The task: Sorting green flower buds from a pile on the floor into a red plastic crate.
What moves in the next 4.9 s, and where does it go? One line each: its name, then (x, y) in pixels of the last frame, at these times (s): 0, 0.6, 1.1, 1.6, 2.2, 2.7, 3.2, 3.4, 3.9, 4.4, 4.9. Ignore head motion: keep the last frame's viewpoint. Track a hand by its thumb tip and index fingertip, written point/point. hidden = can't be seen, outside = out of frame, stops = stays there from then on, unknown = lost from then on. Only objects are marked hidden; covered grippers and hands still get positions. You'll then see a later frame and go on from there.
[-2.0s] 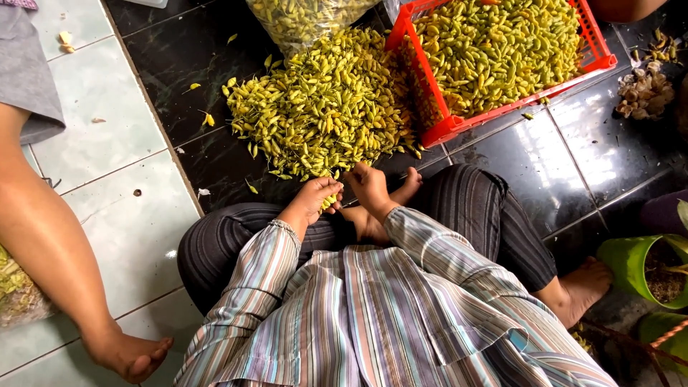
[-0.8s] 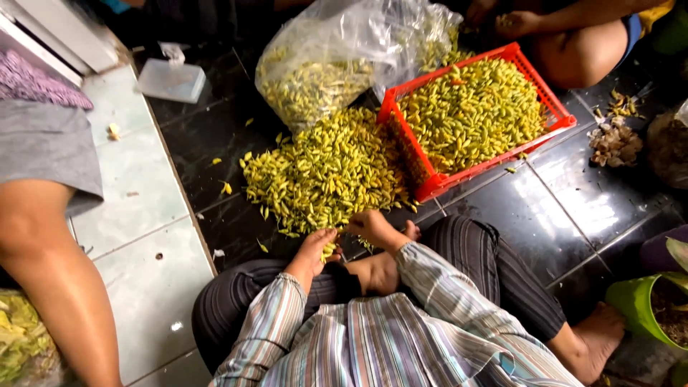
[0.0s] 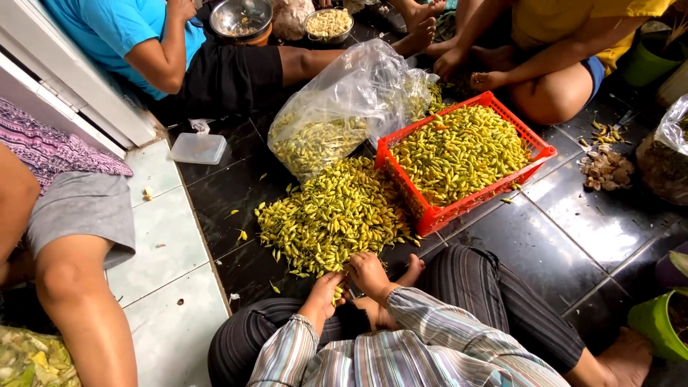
handful of green buds: (338, 292) (330, 283) (358, 228) hidden hidden hidden hidden hidden hidden hidden hidden
left hand: (343, 270)/(344, 275) (332, 267)/(339, 263) (360, 211)/(363, 213) (385, 162)/(383, 164) (291, 255)/(296, 252) (306, 248)/(310, 246) (299, 251)/(303, 249) (296, 259)/(299, 256) (295, 266)/(300, 263) (301, 270)/(306, 266) (291, 254)/(294, 255)
right hand: (344, 264)/(355, 269) (366, 282)/(366, 271) (356, 283)/(358, 276) (356, 278)/(358, 270) (360, 259)/(360, 254) (334, 289)/(334, 280) (395, 257)/(398, 249) (382, 282)/(384, 276) (390, 267)/(387, 271) (382, 280)/(375, 283) (388, 282)/(382, 285)

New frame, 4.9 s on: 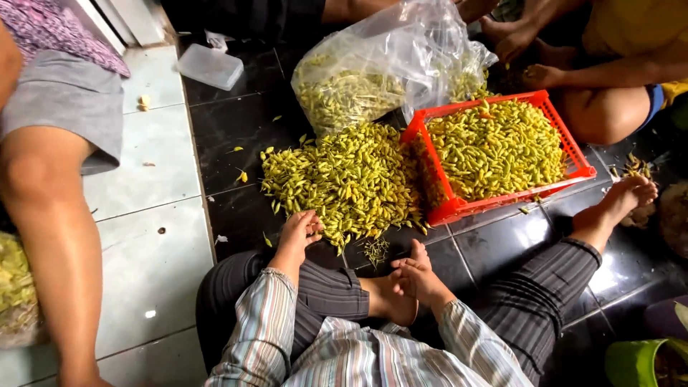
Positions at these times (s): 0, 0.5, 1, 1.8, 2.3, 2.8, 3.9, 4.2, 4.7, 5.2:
handful of green buds: hidden hidden hidden hidden (364, 241) hidden hidden hidden (350, 222) (353, 228)
left hand: (312, 211)/(313, 213) (322, 207)/(324, 211) (332, 209)/(333, 211) (364, 259)/(363, 264) (360, 246)/(365, 248) (366, 236)/(363, 233) (363, 240)/(366, 247) (360, 236)/(365, 241) (364, 223)/(362, 219) (357, 216)/(358, 216)
right hand: (401, 263)/(393, 264) (352, 199)/(357, 190) (358, 195)/(361, 188) (368, 247)/(372, 253) (367, 227)/(370, 222) (375, 225)/(378, 226) (384, 215)/(391, 207) (397, 205)/(398, 203) (368, 220)/(368, 218) (376, 210)/(376, 213)

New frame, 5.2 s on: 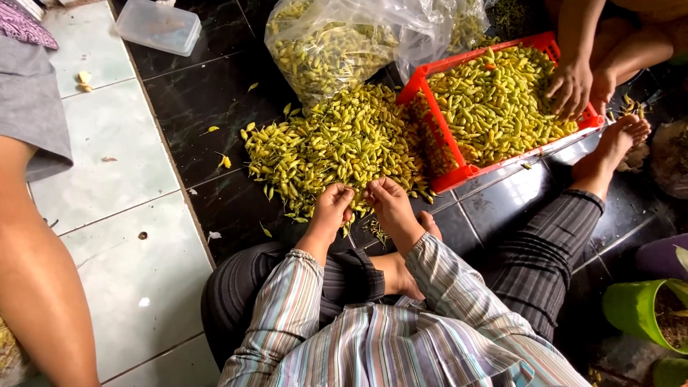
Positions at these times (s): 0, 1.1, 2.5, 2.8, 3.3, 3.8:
handful of green buds: (348, 204) (351, 201) (362, 215) (361, 217) (357, 215) (348, 209)
left hand: (352, 191)/(353, 191) (361, 197)/(355, 200) (370, 206)/(364, 208) (365, 197)/(362, 200) (363, 202)/(363, 203) (355, 197)/(354, 198)
right hand: (372, 182)/(373, 186) (362, 193)/(367, 197) (374, 190)/(377, 189) (389, 214)/(390, 207) (468, 180)/(459, 166) (429, 221)/(413, 223)

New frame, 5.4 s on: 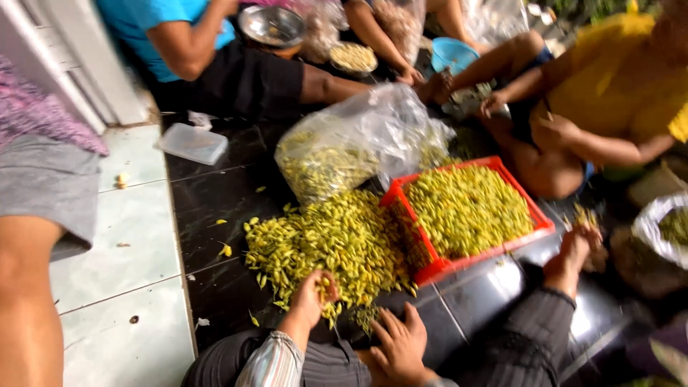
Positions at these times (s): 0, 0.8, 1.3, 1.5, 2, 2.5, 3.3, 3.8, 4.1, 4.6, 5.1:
left hand: (318, 270)/(329, 276) (316, 275)/(317, 277) (387, 181)/(393, 178) (386, 197)/(387, 203) (403, 204)/(430, 210) (267, 282)/(272, 283) (294, 268)/(298, 272) (342, 295)/(340, 282) (349, 302)/(346, 295) (343, 320)/(344, 317) (342, 323)/(340, 322)
right hand: (371, 349)/(373, 320) (366, 336)/(372, 313) (368, 340)/(372, 318) (370, 341)/(373, 317) (376, 342)/(377, 318) (361, 353)/(364, 329) (333, 268)/(338, 263) (345, 287)/(343, 291) (350, 296)/(352, 296) (347, 311)/(351, 311) (349, 304)/(356, 309)

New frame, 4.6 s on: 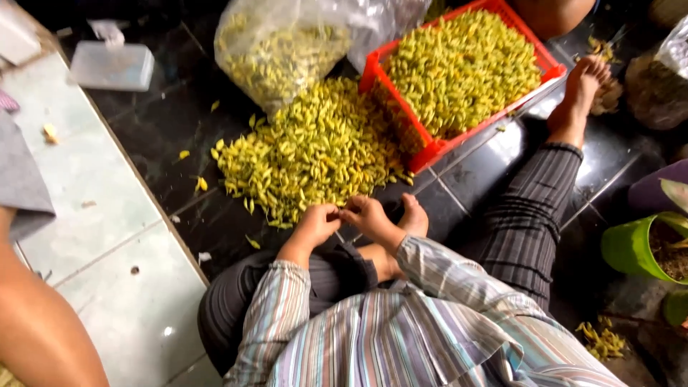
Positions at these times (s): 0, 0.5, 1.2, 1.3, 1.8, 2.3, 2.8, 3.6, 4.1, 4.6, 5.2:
left hand: (339, 224)/(339, 220) (339, 226)/(337, 225) (325, 208)/(329, 211) (326, 208)/(328, 211) (331, 208)/(327, 201) (329, 202)/(322, 196) (333, 202)/(332, 194) (331, 202)/(329, 204) (323, 204)/(322, 206) (314, 199)/(316, 200) (333, 208)/(332, 209)
right hand: (341, 215)/(345, 215) (342, 209)/(350, 212) (337, 184)/(340, 182) (338, 186)/(341, 182) (335, 198)/(337, 196) (349, 160)/(350, 158) (335, 195)/(337, 196) (332, 204)/(338, 206) (347, 200)/(350, 200) (344, 222)/(348, 218) (337, 212)/(336, 207)

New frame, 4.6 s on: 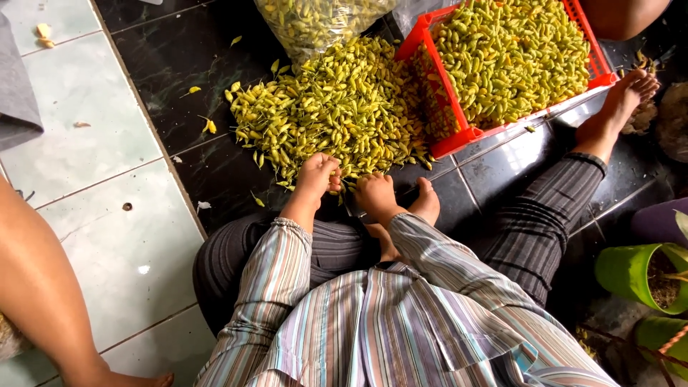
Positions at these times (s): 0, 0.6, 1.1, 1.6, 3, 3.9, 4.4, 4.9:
handful of green buds: (335, 177) (349, 180) (348, 180) hidden hidden (329, 173) (347, 181) (346, 190)
left hand: (337, 164)/(338, 164) (354, 176)/(352, 177) (353, 177)/(352, 175) (340, 168)/(343, 166) (352, 171)/(349, 176) (333, 154)/(340, 159) (356, 172)/(353, 176) (353, 177)/(350, 181)
right hand: (357, 193)/(362, 189) (360, 182)/(360, 176) (361, 177)/(362, 179) (360, 185)/(364, 180) (359, 171)/(369, 177) (360, 132)/(367, 129) (361, 181)/(364, 179) (364, 177)/(369, 179)

